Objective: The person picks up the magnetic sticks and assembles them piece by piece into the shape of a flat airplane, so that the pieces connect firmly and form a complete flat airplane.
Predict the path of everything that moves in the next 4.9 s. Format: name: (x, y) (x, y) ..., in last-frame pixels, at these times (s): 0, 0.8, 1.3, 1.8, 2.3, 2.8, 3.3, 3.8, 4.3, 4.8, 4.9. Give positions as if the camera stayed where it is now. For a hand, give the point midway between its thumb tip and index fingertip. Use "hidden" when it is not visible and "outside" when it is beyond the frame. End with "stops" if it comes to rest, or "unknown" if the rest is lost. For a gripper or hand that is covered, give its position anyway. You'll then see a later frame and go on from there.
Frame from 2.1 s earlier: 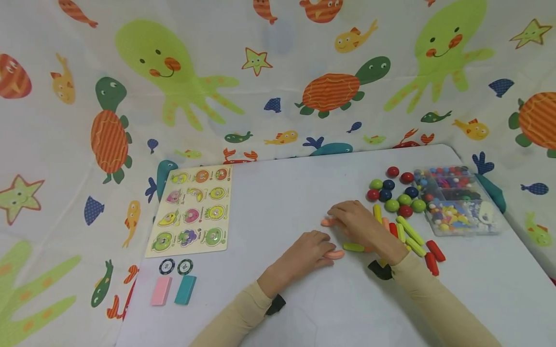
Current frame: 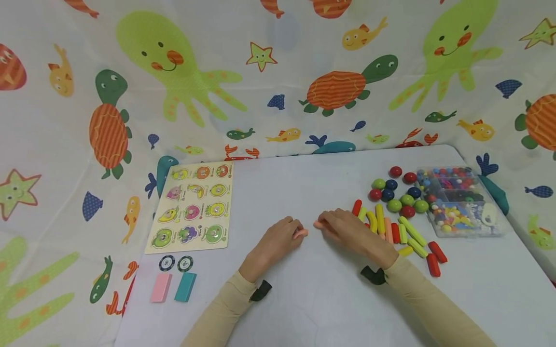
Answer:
peach curved magnetic stick: (300, 234) (297, 231) (297, 230) (295, 230) (294, 229) (292, 231) (290, 241) (281, 240) stops
peach curved magnetic stick: (319, 225) (314, 225) (310, 228) (311, 221) (309, 226) (303, 225) (301, 223) (291, 217) (285, 214) stops
left hand: (298, 236) (295, 233) (295, 232) (292, 231) (291, 231) (291, 231) (293, 226) (278, 223) (274, 220) (280, 215) (282, 214)
right hand: (316, 228) (311, 229) (308, 232) (305, 226) (306, 228) (304, 229) (302, 225) (341, 205) (350, 209) (345, 209) (343, 209)

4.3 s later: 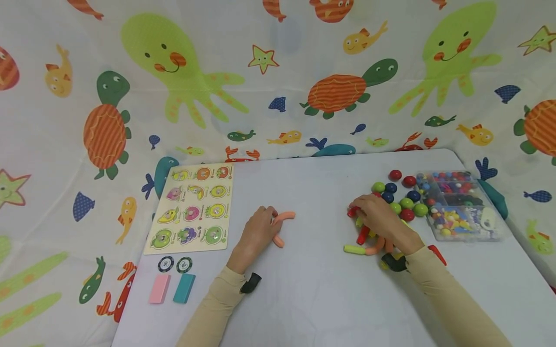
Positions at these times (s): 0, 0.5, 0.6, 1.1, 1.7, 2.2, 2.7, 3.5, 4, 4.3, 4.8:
short red magnetic stick: (352, 211) (348, 209) (346, 209) (323, 211) (303, 216) (302, 215) (302, 213) (296, 212) stops
left hand: (274, 222) (280, 217) (281, 216) (281, 216) (281, 217) (280, 217) (280, 217) (275, 215) (277, 221) (281, 239) (280, 243)
right hand: (350, 212) (344, 211) (343, 211) (318, 214) (299, 218) (295, 217) (296, 217) (318, 213) (351, 219) (353, 221) (346, 219)

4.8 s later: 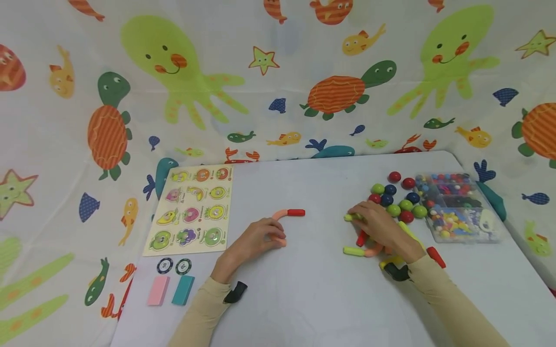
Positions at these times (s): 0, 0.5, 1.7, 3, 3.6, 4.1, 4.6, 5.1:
short lime green magnetic stick: (351, 218) (332, 217) (298, 240) stops
left hand: (279, 244) (281, 243) (281, 242) (281, 243) (281, 242) (281, 229) (276, 213) (281, 211)
right hand: (346, 221) (328, 220) (293, 244) (295, 244) (292, 245) (307, 228) (366, 198) (395, 205)

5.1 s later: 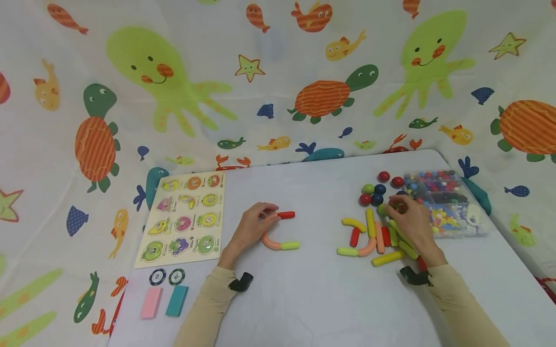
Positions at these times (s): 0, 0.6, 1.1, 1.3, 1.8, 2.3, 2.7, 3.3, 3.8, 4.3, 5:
green magnetic ball: (383, 209) (383, 208) (382, 205) (376, 201) (344, 199) (307, 210) (301, 212) stops
left hand: (273, 215) (278, 216) (277, 217) (278, 217) (278, 217) (277, 216) (277, 215) (276, 215) (281, 224) (289, 243) (288, 250)
right hand: (384, 204) (381, 209) (379, 205) (373, 202) (341, 200) (303, 211) (296, 215) (296, 215) (320, 201) (362, 195) (364, 202)

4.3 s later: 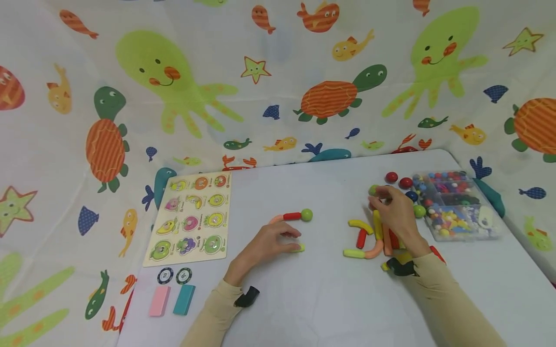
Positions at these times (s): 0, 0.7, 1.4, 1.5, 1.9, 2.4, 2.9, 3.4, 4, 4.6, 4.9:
short lime green magnetic stick: (298, 248) (295, 248) (295, 247) (295, 247) (294, 246) (295, 247) (291, 243) stops
red magnetic ball: (374, 204) (376, 204) (376, 201) (376, 202) (376, 206) (374, 206) (367, 200) (332, 217) (305, 237) stops
right hand: (369, 196) (371, 204) (371, 198) (370, 201) (370, 206) (368, 209) (360, 202) (326, 219) (299, 241) (297, 243) (301, 240)

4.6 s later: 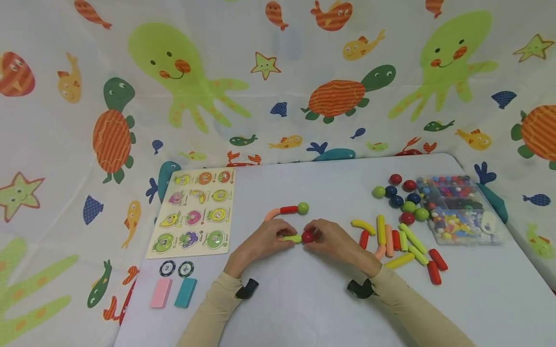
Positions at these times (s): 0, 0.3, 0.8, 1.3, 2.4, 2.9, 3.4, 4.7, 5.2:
peach curved magnetic stick: (280, 238) hidden hidden hidden (271, 240) stops
short red magnetic stick: (364, 239) (364, 239) (364, 239) (364, 239) (358, 233) (345, 218) (323, 199) (297, 195) (298, 197)
left hand: (290, 241) (289, 242) (287, 242) (287, 243) (278, 216) (275, 212) (279, 212) stops
right hand: (300, 241) (304, 238) (330, 224) (360, 228) (349, 237) (338, 215) (316, 196) (290, 193) (291, 196)

